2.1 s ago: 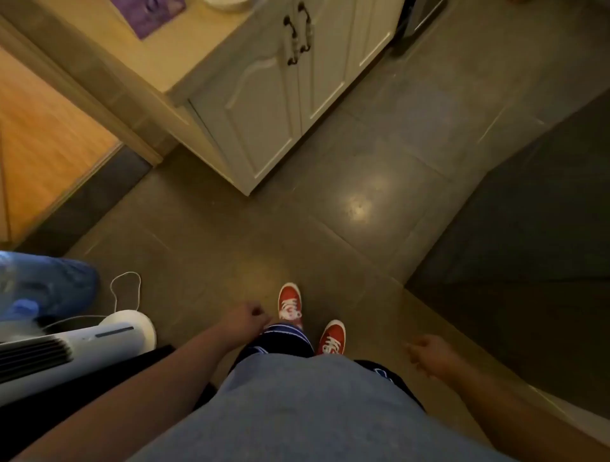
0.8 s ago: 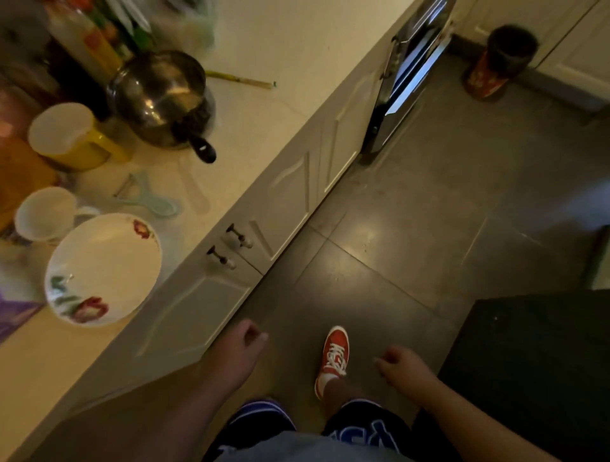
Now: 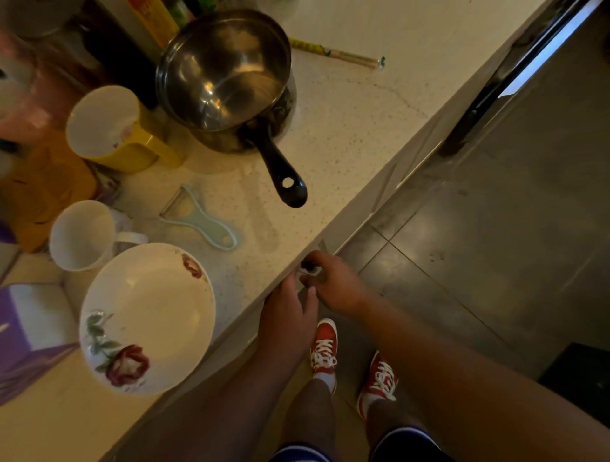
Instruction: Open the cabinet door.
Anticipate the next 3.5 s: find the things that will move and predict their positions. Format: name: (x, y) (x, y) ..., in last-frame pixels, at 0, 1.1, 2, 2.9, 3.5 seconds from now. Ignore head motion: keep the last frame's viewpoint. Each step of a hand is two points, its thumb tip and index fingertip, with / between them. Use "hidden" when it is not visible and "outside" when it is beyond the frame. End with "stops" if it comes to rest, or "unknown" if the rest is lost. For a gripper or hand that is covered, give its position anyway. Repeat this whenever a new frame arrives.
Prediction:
white cabinet door (right-hinged): (345, 225) (394, 217) (430, 206) (462, 208) (462, 208)
white cabinet door (left-hinged): (232, 341) (232, 341) (232, 341) (232, 341) (252, 330)
left hand: (313, 284)/(300, 261) (439, 328)/(430, 279) (517, 299)/(557, 252) (394, 290)/(396, 283) (293, 296)/(288, 288)
right hand: (304, 276)/(301, 260) (407, 336)/(422, 306) (555, 319)/(568, 286) (461, 284)/(476, 256) (304, 284)/(293, 275)

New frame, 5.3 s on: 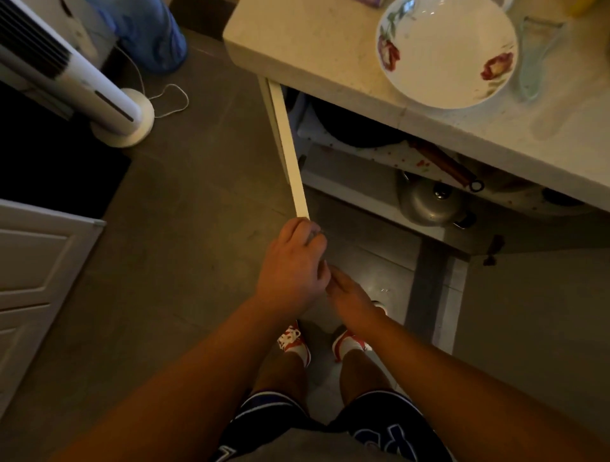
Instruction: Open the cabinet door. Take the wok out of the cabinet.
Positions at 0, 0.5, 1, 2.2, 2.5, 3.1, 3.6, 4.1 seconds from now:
white cabinet door (left-hinged): (286, 152) (273, 167) (247, 174) (227, 178) stops
black wok with wooden handle: (357, 124) (357, 124) (357, 124) (357, 124) (357, 124) (364, 147) (391, 206) (511, 306)
left hand: (328, 268)/(323, 253) (238, 269)/(239, 244) (187, 245)/(181, 220) (406, 171)/(404, 179) (398, 153)/(402, 160) (405, 200)/(406, 204) (419, 299)/(418, 307) (462, 440)/(449, 431)
right hand: (319, 272)/(311, 261) (241, 273)/(243, 262) (185, 253)/(191, 242) (433, 189)/(445, 178) (399, 188)/(400, 194) (392, 232)/(392, 231) (392, 334)/(394, 337) outside

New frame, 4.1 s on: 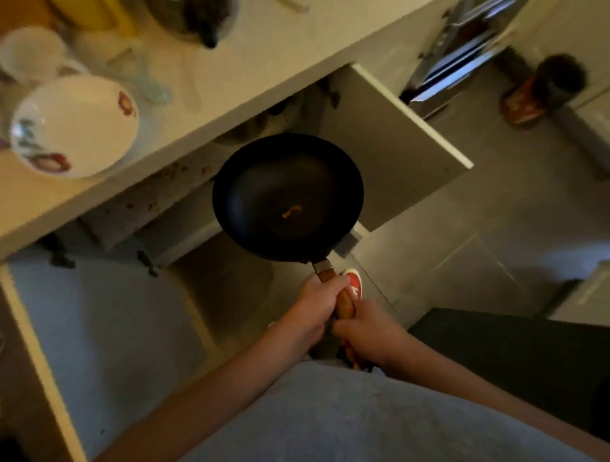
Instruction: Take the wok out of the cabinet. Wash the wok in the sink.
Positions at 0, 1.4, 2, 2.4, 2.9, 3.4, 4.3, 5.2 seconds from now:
black wok with wooden handle: (288, 197) outside outside outside outside outside outside outside
left hand: (348, 280)/(346, 283) outside outside outside outside outside outside outside
right hand: (333, 333)/(330, 330) outside outside outside outside outside outside outside

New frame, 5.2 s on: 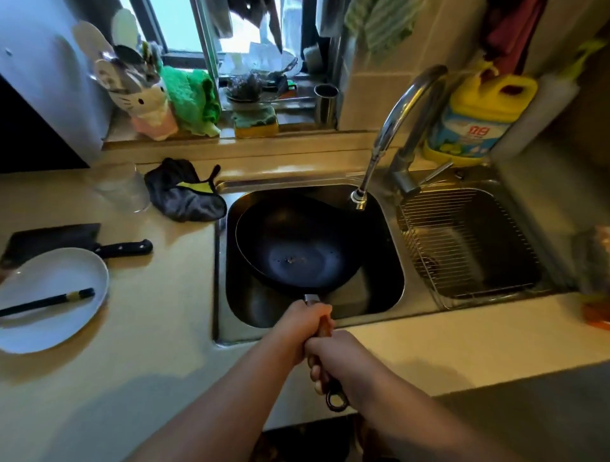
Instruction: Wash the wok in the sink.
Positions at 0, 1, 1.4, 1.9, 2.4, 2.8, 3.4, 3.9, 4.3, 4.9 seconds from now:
black wok with wooden handle: (299, 243) (320, 245) (320, 248) (326, 244) (328, 246) (327, 247) (335, 251) (328, 238) (348, 233) (336, 229)
left hand: (329, 310)/(332, 317) (331, 299)/(331, 303) (330, 303)/(327, 311) (334, 298)/(335, 305) (341, 294)/(341, 301) (351, 296)/(349, 300) (382, 294)/(374, 301) (398, 300)/(389, 305) (416, 303)/(403, 304) (410, 292)/(393, 288)
right hand: (307, 351)/(298, 353) (342, 292)/(351, 308) (430, 182)/(431, 192) (432, 169)/(431, 172) (433, 173)/(435, 175) (384, 261)/(387, 283) (381, 333)/(379, 330) (416, 353)/(408, 347) (430, 359)/(420, 351) (445, 348)/(434, 339)

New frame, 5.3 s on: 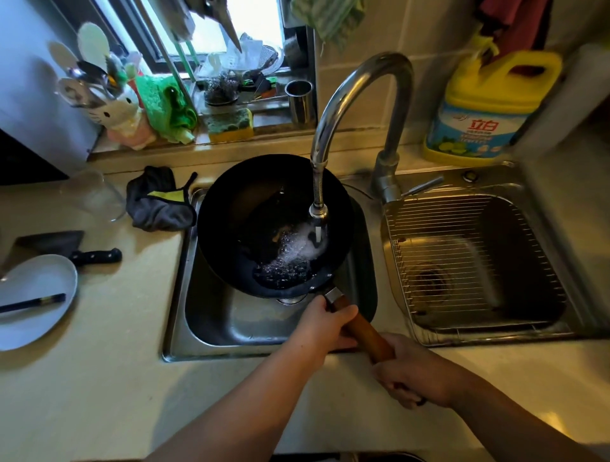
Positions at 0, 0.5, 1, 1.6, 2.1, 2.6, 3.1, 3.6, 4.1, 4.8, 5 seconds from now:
black wok with wooden handle: (275, 227) (311, 244) (284, 266) (245, 240) (262, 260) (274, 277) (292, 254) (303, 227) (304, 243) (307, 276) (316, 269)
left hand: (356, 308)/(346, 301) (381, 322)/(381, 321) (369, 324)/(364, 330) (322, 293)/(314, 311) (330, 301)/(329, 306) (341, 284)/(344, 295) (355, 263)/(350, 276) (366, 257)/(365, 263) (361, 282)/(358, 287) (354, 349)/(350, 341) (360, 362)/(354, 348)
right hand: (371, 377)/(363, 363) (394, 392)/(386, 374) (405, 400)/(393, 383) unknown

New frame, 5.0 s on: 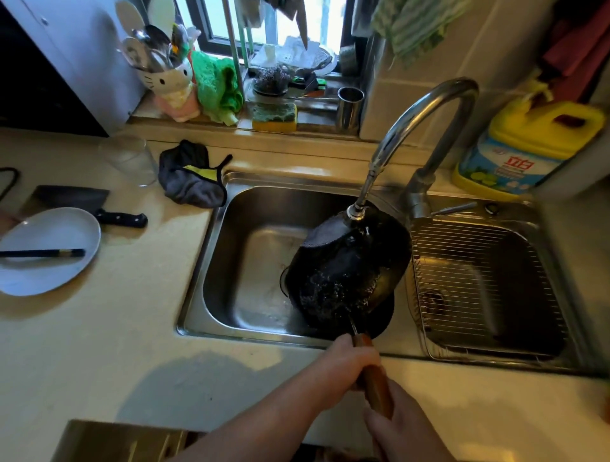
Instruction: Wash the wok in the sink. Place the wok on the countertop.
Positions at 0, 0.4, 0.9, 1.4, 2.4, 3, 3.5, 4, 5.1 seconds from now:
black wok with wooden handle: (347, 269) (331, 269) (307, 252) (335, 262) (299, 264) (297, 265) (296, 266) (284, 253) outside
left hand: (380, 363)/(372, 350) (386, 343)/(372, 333) (373, 314)/(371, 318) (387, 310)/(390, 320) (338, 302)/(337, 311) (320, 320)/(314, 321) (320, 313)/(315, 316) (317, 314)/(313, 321) (154, 369)/(134, 421)
right hand: (358, 408)/(354, 368) (372, 392)/(363, 375) (369, 355)/(372, 364) (400, 324)/(389, 319) (312, 347)/(308, 350) (457, 204)/(447, 211) (457, 197)/(447, 205) (293, 421)/outside outside

